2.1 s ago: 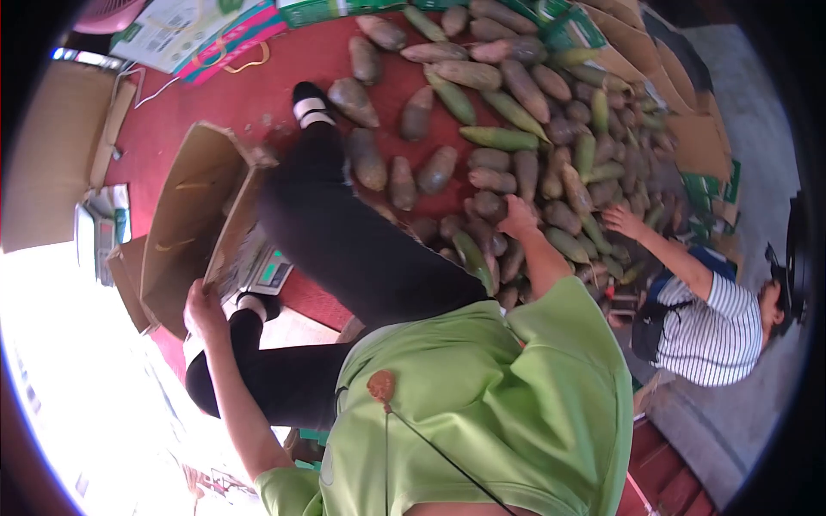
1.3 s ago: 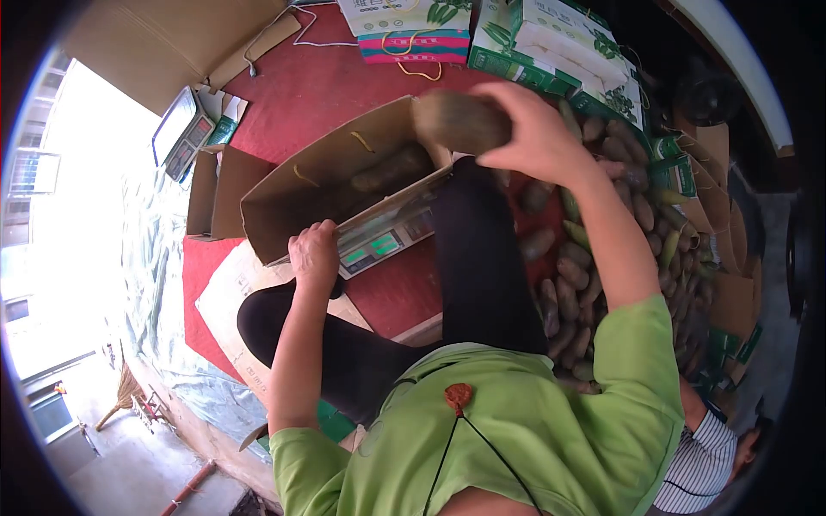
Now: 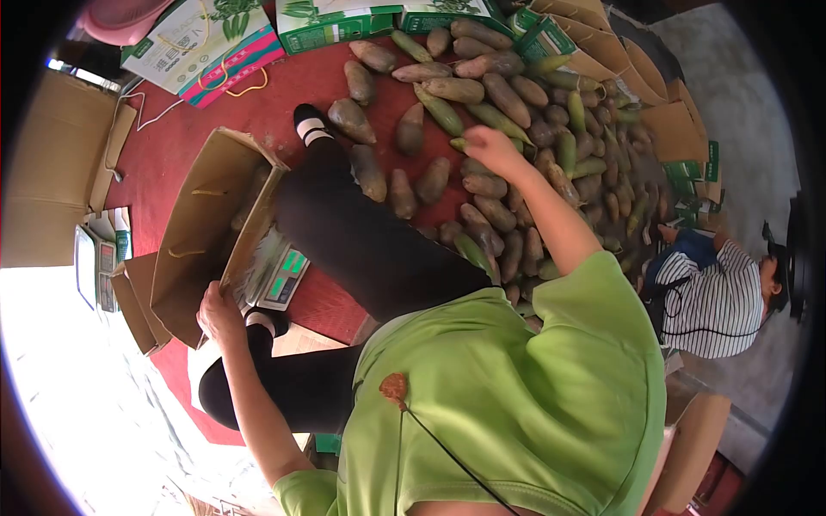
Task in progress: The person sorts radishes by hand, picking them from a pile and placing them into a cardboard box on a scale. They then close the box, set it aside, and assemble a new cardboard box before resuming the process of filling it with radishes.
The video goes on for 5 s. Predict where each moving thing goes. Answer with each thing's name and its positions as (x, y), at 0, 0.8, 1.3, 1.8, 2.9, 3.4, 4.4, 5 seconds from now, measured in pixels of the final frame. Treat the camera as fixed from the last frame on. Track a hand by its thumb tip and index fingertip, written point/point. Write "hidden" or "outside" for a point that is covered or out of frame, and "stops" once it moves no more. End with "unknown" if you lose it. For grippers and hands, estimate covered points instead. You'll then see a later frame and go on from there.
short brown radish: (485, 186) (485, 186) (489, 187) (476, 169) (225, 239) stops
right hand: (465, 153)/(465, 140) (434, 209)/(430, 199) (467, 192)/(464, 181) (473, 183)/(473, 167) (201, 189)/(189, 160) (450, 209)/(450, 200) (507, 264)/(507, 262) (518, 208)/(523, 199)

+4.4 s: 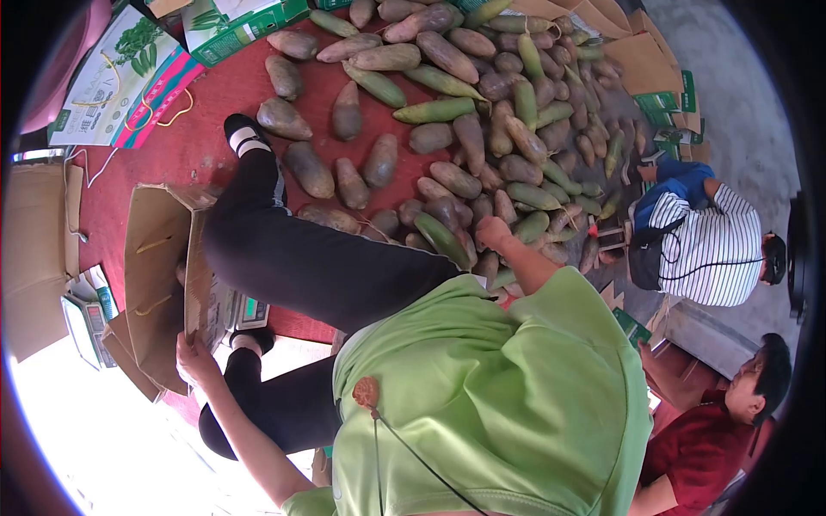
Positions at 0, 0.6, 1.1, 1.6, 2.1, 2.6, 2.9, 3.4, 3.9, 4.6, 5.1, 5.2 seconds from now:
open cardboard box with yellow handles: (170, 284) (170, 285) (171, 281) (174, 279) (170, 277) (164, 293) (170, 312) (161, 300) (172, 289) stops
tapered brown radish: (470, 142) (471, 137) (459, 132) (443, 147) (429, 142) (214, 120) (139, 315) (176, 295) stops
right hand: (478, 235)/(478, 232) (480, 172)/(483, 162) (455, 153)/(476, 127) (450, 166)/(460, 141) (432, 168)/(446, 135) (203, 172)/(173, 114) (145, 312)/(116, 302) (132, 307)/(115, 292) (382, 182)/(379, 173) (390, 212)/(385, 207) (413, 184)/(410, 180) (418, 175)/(414, 172)

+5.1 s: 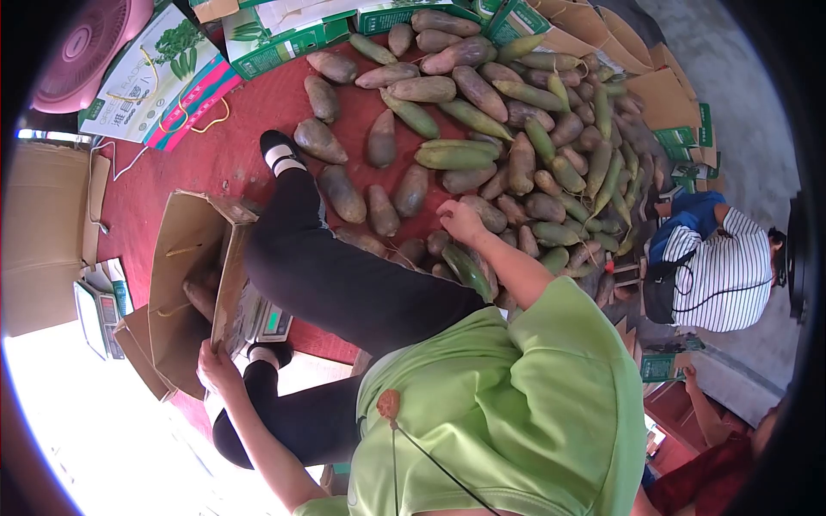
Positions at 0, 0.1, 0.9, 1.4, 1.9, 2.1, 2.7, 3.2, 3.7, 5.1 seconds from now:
stubby green radish: (454, 157) (454, 157) (436, 156) (439, 160) (296, 140) (165, 226) hidden hidden hidden hidden
left hand: (217, 348)/(214, 344) (217, 347)/(213, 343) (218, 349)/(213, 343) (217, 348)/(215, 342) (218, 348)/(217, 344) (219, 347)/(217, 345) (219, 348)/(217, 346) (220, 354)/(208, 339) (289, 323)/(300, 305) (321, 310)/(334, 301)
right hand: (444, 216)/(441, 212) (449, 208)/(446, 204) (458, 169)/(452, 145) (452, 180)/(460, 153) (324, 164)/(312, 122) (197, 231)/(163, 191) (200, 218)/(190, 202) (394, 236)/(392, 229) (376, 238)/(372, 234) (377, 237)/(371, 235)

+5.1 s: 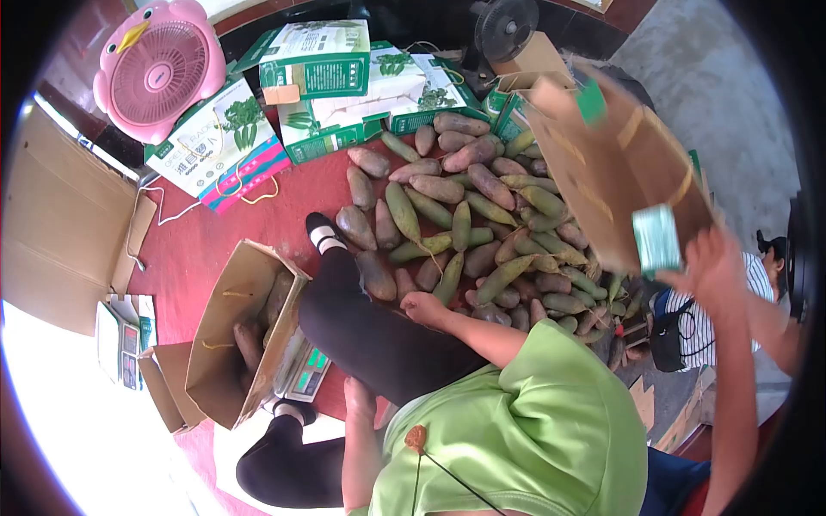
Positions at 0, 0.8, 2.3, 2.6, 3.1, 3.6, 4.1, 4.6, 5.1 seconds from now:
long green radish with root tail: (506, 276) (506, 276) (506, 278) (497, 275) (433, 241) (245, 258) (231, 320) (240, 319) (240, 319)
left hand: (358, 362)/(369, 358) (356, 369)/(369, 369) (348, 374)/(362, 379) (306, 383)/(309, 381) (222, 395)/(223, 391) (220, 397)/(221, 393) (220, 395)/(221, 392) (220, 395)/(221, 391) (224, 390)/(224, 387)
right hand: (408, 307)/(402, 306) (413, 311)/(409, 309) (545, 254)/(544, 255) (530, 244)/(531, 243) (461, 219)/(459, 217) (242, 174)/(238, 178) (213, 299)/(208, 291) (412, 263)/(410, 261) (439, 297)/(440, 295)

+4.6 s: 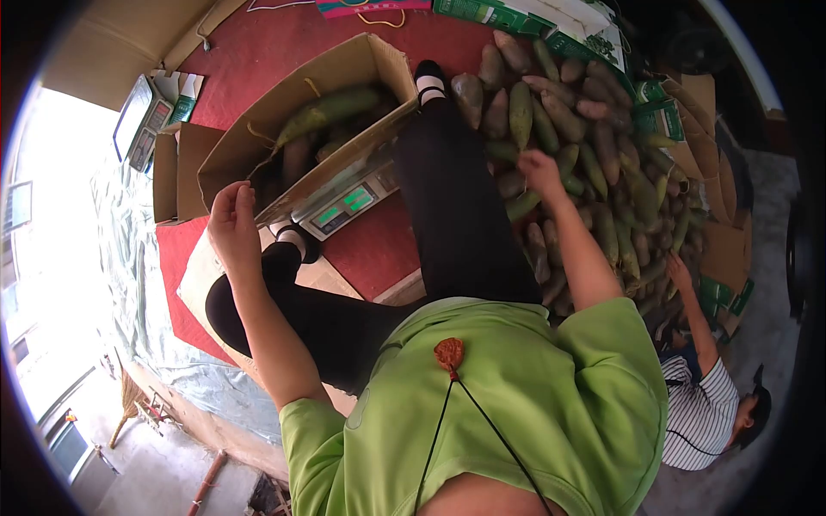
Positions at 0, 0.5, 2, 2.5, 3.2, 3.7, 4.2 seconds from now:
open cardboard box with yellow handles: (307, 132) (315, 126) (282, 129) (149, 290) (305, 406) hidden hidden
left hand: (243, 188)/(246, 184) (251, 184)/(252, 181) (205, 210)/(205, 215) (168, 356)/(174, 353) (216, 395)/(216, 393) (179, 322)/(175, 312) (365, 185)/(365, 172)
right hand: (519, 163)/(517, 160) (515, 211)/(515, 209) (365, 51)/(366, 49) (166, 193)/(173, 184) (255, 352)/(257, 343) (369, 1)/(364, 1) outside

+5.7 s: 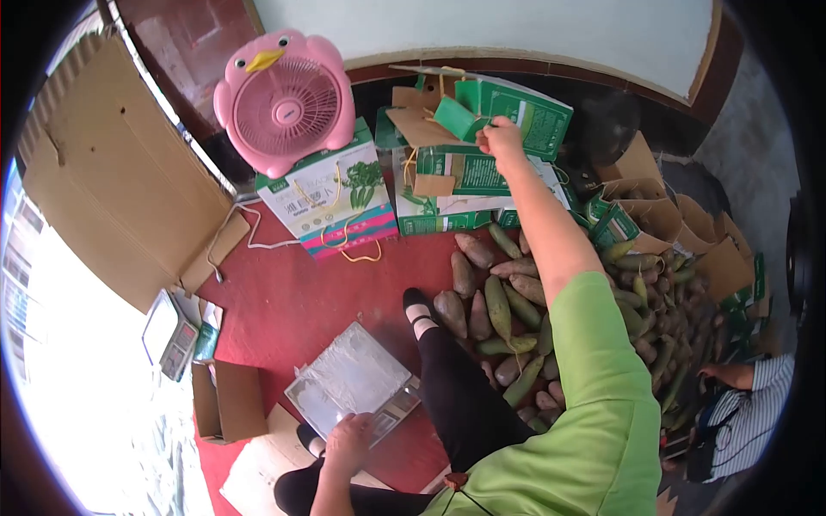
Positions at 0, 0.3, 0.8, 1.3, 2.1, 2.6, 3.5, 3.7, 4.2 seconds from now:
green and white box with green flaps: (490, 114) (483, 85) (485, 91) (482, 105) (551, 120) (591, 153) (280, 390) (307, 379) (316, 367)
left hand: (371, 427)/(370, 418) (379, 426)/(375, 413) (378, 422)/(375, 410) (378, 415)/(377, 404) (447, 232)/(438, 216) (373, 374)/(374, 362) (274, 451)/(273, 440) (296, 437)/(298, 431) (347, 398)/(333, 355)
right hand: (484, 126)/(481, 123) (489, 85)/(488, 81) (504, 88)/(502, 84) (503, 110)/(501, 107) (617, 164)/(614, 168) (682, 212)/(678, 209) (364, 319)/(359, 323) (363, 325)/(365, 329) (419, 252)/(414, 245)

